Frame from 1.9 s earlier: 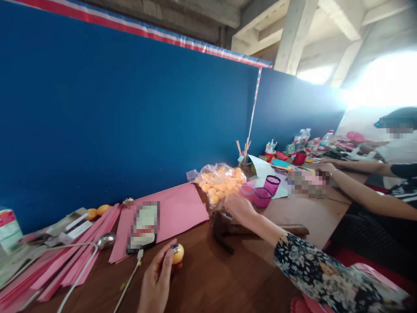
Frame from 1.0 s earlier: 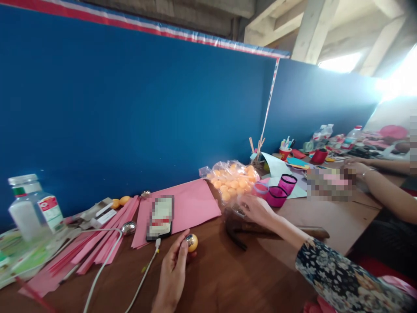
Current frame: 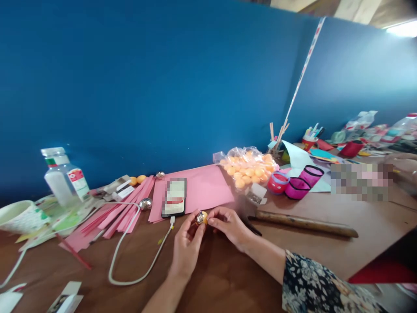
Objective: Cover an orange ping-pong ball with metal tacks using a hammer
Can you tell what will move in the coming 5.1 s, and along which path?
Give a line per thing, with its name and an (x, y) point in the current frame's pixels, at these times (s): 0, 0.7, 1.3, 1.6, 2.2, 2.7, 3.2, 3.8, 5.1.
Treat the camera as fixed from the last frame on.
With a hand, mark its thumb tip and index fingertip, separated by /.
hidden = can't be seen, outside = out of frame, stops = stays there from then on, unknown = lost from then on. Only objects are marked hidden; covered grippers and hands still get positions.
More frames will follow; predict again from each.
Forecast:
right hand: (209, 220)/(210, 220) (210, 221)/(211, 225) (210, 222)/(211, 227) (210, 222)/(211, 228) (210, 223)/(211, 228) (211, 223)/(211, 227) (211, 224)/(212, 227) (212, 220)/(214, 222) (207, 231)/(204, 218)

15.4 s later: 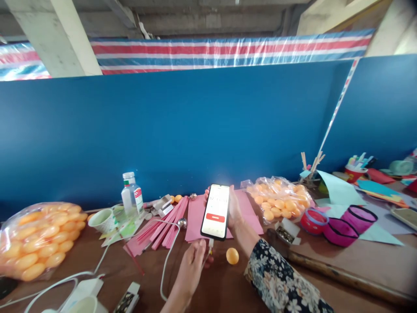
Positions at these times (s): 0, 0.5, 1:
left hand: (205, 240)/(209, 244) (213, 244)/(214, 256) (216, 253)/(217, 259)

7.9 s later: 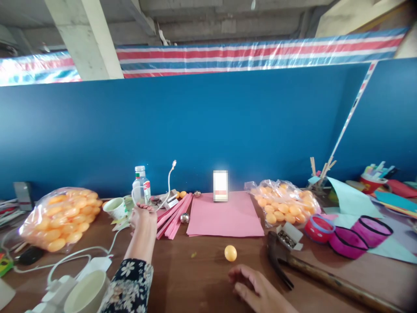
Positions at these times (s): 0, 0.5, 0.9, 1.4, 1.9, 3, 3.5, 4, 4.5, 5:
white charging cable: (163, 202) (160, 207) (159, 211) (156, 218) (155, 217) (148, 203) (148, 204) (148, 206) (148, 211) (148, 211)
right hand: (237, 285)/(232, 278) (238, 289)/(232, 283) (236, 290)/(229, 282) (232, 283)/(226, 280) (233, 277)/(228, 276) (232, 279)/(230, 278) (233, 278)/(229, 276) (233, 280)/(229, 277) (234, 279)/(229, 275) (244, 285)/(240, 284)

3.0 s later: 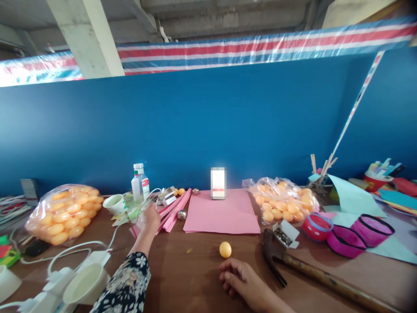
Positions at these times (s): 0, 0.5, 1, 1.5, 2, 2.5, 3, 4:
orange ping-pong ball partly covered with tacks: (225, 250) (225, 250) (225, 250) (225, 250) (225, 249) (224, 233) (225, 239) (226, 242)
right hand: (223, 275)/(221, 274) (224, 274)/(221, 272) (225, 276)/(220, 273) (225, 275)/(221, 271) (234, 281)/(231, 280) (237, 248)/(234, 237) (232, 248)/(229, 235) (231, 246)/(229, 235)

